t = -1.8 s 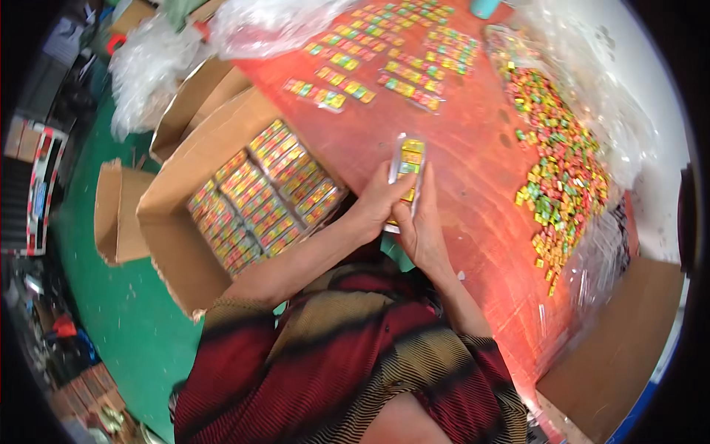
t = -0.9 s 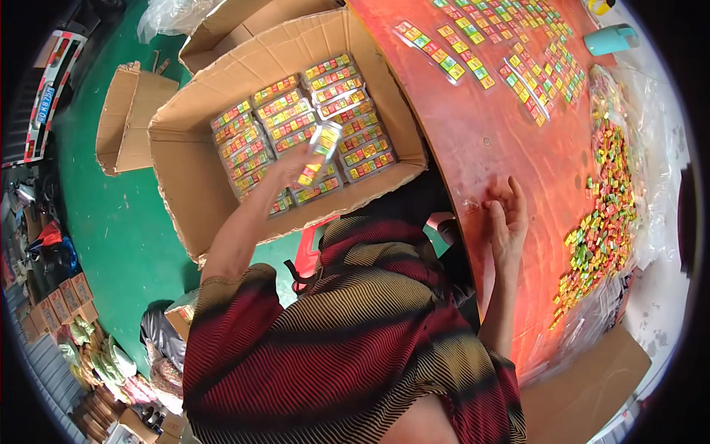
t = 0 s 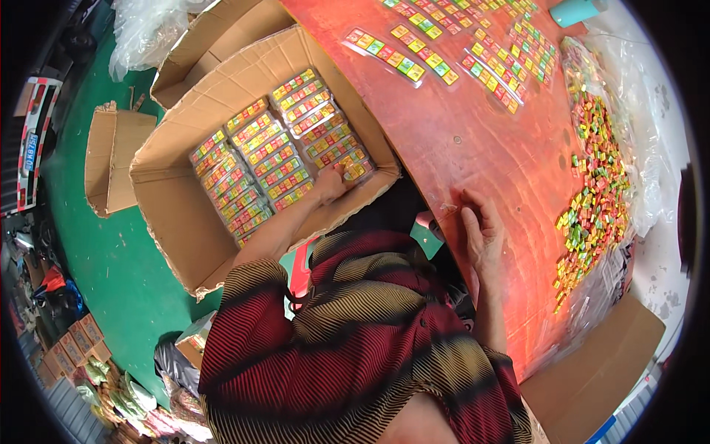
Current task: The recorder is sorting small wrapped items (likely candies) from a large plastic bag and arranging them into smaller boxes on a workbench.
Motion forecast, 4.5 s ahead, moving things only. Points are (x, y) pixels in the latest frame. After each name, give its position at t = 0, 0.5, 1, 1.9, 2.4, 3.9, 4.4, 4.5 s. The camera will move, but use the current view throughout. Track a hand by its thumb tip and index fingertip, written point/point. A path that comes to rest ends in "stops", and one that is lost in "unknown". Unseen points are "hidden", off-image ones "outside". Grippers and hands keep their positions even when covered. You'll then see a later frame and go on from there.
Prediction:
stack of candy blister packs: (348, 170) (345, 173) (346, 190) stops
clear candy blister pack: (490, 83) (490, 83) (490, 83) (476, 172) (480, 236) (498, 186) (497, 195) (512, 188)
clear candy blister pack: (497, 70) (497, 70) (497, 70) (487, 149) (495, 216) hidden hidden hidden
clear candy blister pack: (501, 57) (501, 57) (501, 57) (490, 127) (495, 188) hidden hidden hidden
clear candy blister pack: (528, 62) (528, 62) (515, 59) (497, 119) (517, 184) (515, 180) (515, 180) hidden
clear candy blister pack: (532, 51) (532, 51) (521, 47) (506, 104) (527, 166) stops
clear candy blister pack: (538, 44) (538, 44) (533, 40) (519, 92) (544, 156) stops
clear candy blister pack: (544, 39) (544, 39) (544, 39) (538, 87) (553, 146) stops
left hand: (356, 184)/(344, 170) (344, 175)/(337, 171) (453, 132)/(468, 100) (495, 183)/(496, 141) (482, 231)/(495, 194) (476, 166)/(479, 137) (480, 179)/(478, 150) (498, 176)/(495, 147)
right hand: (468, 211)/(468, 195) (472, 206)/(468, 191) (524, 58)/(538, 46) (508, 88)/(522, 73) (539, 179)/(552, 171) (509, 206)/(521, 200) (506, 211)/(522, 205) (524, 206)/(539, 200)

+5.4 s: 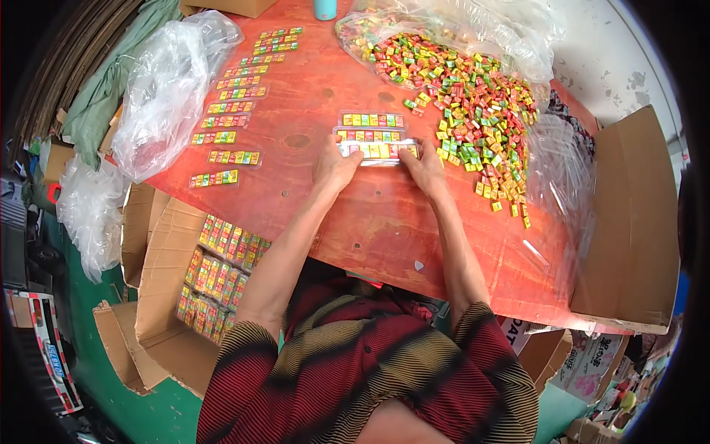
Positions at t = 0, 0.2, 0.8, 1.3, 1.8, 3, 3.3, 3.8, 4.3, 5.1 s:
clear candy blister pack: (378, 150) (378, 149) (373, 163) (334, 199) (289, 234) (247, 262) (263, 258) stops
left hand: (360, 153)/(339, 138) (363, 153)/(338, 135) (347, 144)/(332, 143) (310, 163)/(314, 158) (254, 214)/(263, 202) (275, 266)/(269, 257) (287, 263)/(279, 253) (291, 259)/(280, 249) (268, 269)/(279, 274) (215, 264)/(206, 260)
right hand: (403, 151)/(416, 140) (404, 152)/(419, 139) (386, 179)/(392, 171) (326, 234)/(341, 194) (268, 276)/(285, 238) (297, 332)/(281, 310) (299, 334)/(286, 316) (303, 329)/(291, 312) (307, 325)/(294, 309) (368, 162)/(369, 140)

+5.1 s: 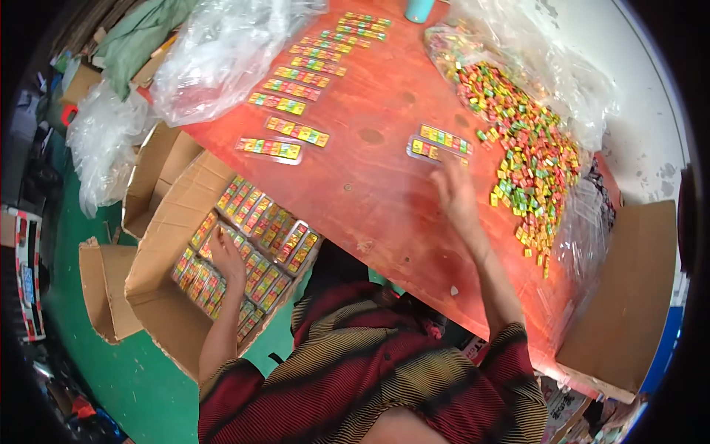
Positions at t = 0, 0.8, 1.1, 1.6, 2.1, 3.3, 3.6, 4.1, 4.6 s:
clear candy blister pack: (437, 153) (434, 165) (440, 162) (430, 182) (429, 178) (429, 178) (429, 178) (429, 178) hidden
clear candy blister pack: (446, 139) (441, 150) (451, 150) (438, 165) (437, 157) stops
clear candy blister pack: (270, 148) (308, 181) (364, 210) (395, 230) (395, 230) (401, 243) (408, 223) (414, 215) (426, 178)
clear candy blister pack: (297, 131) (338, 161) (398, 196) (426, 212) (426, 212) (426, 212) (426, 212) hidden hidden
clear candy blister pack: (277, 103) (277, 103) (277, 103) (277, 103) (303, 121) (382, 149) stops
clear candy blister pack: (292, 89) (292, 89) (292, 89) (292, 89) (315, 107) (371, 123) stops
left hand: (232, 236)/(222, 228) (345, 190)/(333, 151) (405, 227)/(395, 186) (333, 134)/(321, 107) (339, 142)/(329, 112) (374, 236)/(365, 224) (383, 209)/(380, 199) (397, 204)/(391, 186) (411, 179)/(399, 164)
right hand: (430, 179)/(437, 158) (425, 164)/(437, 142) (432, 161)/(447, 142) (407, 153)/(410, 135) (466, 174)/(469, 159) (430, 253)/(442, 238) (439, 239)/(445, 224) (442, 224)/(455, 209) (452, 186)/(465, 175)

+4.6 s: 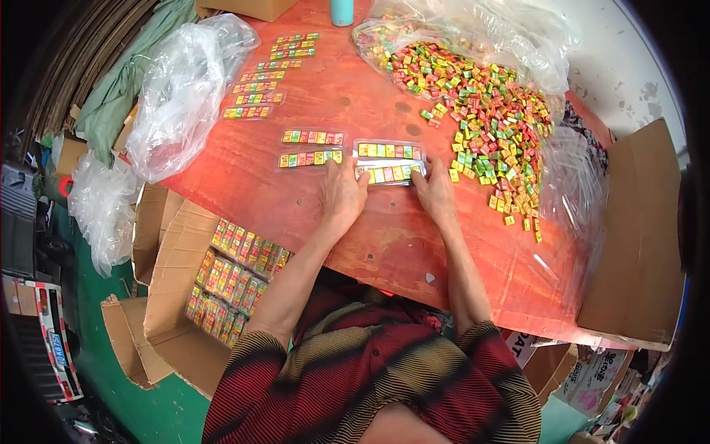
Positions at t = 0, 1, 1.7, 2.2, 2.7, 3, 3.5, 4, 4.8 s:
clear candy blister pack: (389, 173) (402, 149) (405, 145) (385, 143) (326, 155) (331, 161) (351, 173) (336, 176) (317, 215)
left hand: (371, 178)/(357, 167) (385, 150)/(362, 133) (388, 137)/(369, 134) (368, 138)/(345, 134) (305, 158)/(285, 156) (311, 161)/(289, 157) (336, 150)/(296, 137) (348, 172)/(298, 162) (322, 203)/(317, 190)
right hand: (416, 174)/(428, 159) (423, 148)/(426, 144) (423, 151)/(426, 147) (410, 142)/(412, 132) (344, 149)/(354, 135) (348, 155)/(357, 145) (362, 183)/(363, 172) (345, 196)/(352, 176) (311, 252)/(336, 196)

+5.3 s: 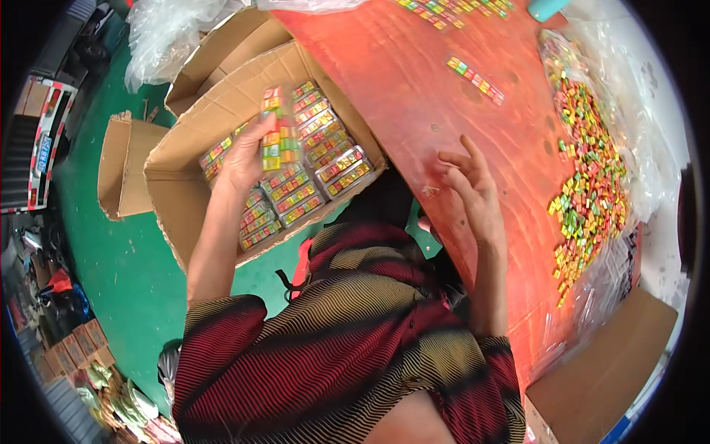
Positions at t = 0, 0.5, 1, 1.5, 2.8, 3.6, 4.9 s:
clear candy blister pack: (277, 129) (323, 150) (333, 154) (335, 152) hidden hidden hidden
clear candy blister pack: (476, 81) (476, 81) (476, 81) (476, 81) (469, 93) (489, 218) (460, 162)
clear candy blister pack: hidden hidden hidden hidden (417, 42) (451, 157) hidden
clear candy blister pack: hidden hidden hidden hidden (433, 34) (468, 143) (470, 141)
clear candy blister pack: hidden hidden hidden hidden (435, 18) (472, 122) (470, 118)
clear candy blister pack: hidden hidden hidden hidden (445, 9) (481, 106) (481, 105)
left hand: (280, 117)/(290, 115) (332, 152)/(328, 140) (340, 165)/(341, 153) (352, 157)/(339, 148) (446, 28)/(441, 9) (481, 137)/(475, 102) (432, 142)/(415, 130)
right hand: (451, 172)/(461, 138) (451, 185)/(452, 161) (447, 192)/(444, 174) (441, 194)/(438, 178) (452, 106)/(467, 80) (484, 234)/(504, 217) (476, 183)/(499, 170)

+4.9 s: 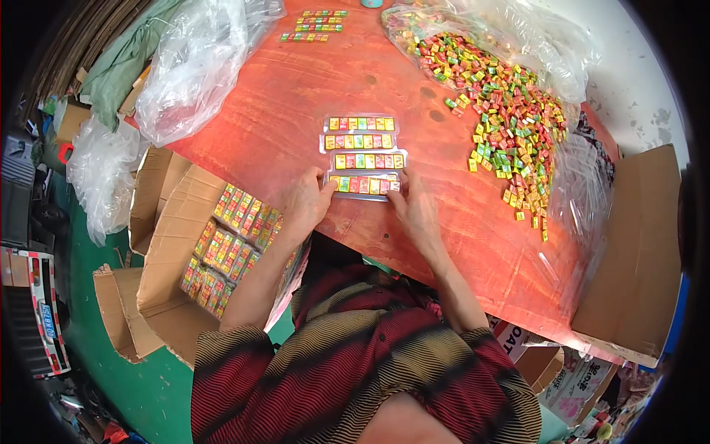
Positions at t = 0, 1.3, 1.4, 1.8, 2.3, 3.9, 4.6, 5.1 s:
clear candy blister pack: (365, 185) (364, 155) (364, 143) (366, 142) (367, 119) (344, 175) (351, 286) (241, 245)
left hand: (337, 182)/(320, 180) (338, 152)/(328, 148) (337, 138)/(327, 134) (342, 137)/(324, 131) (347, 110)/(326, 107) (355, 153)/(351, 144) (364, 286)/(363, 264) (248, 249)/(253, 231)
right hand: (394, 192)/(408, 167) (393, 154)/(400, 145) (390, 145)/(397, 136) (388, 141)/(401, 132) (390, 124)/(399, 113) (338, 198)/(372, 146) (367, 245)/(352, 229) (362, 210)/(352, 184)

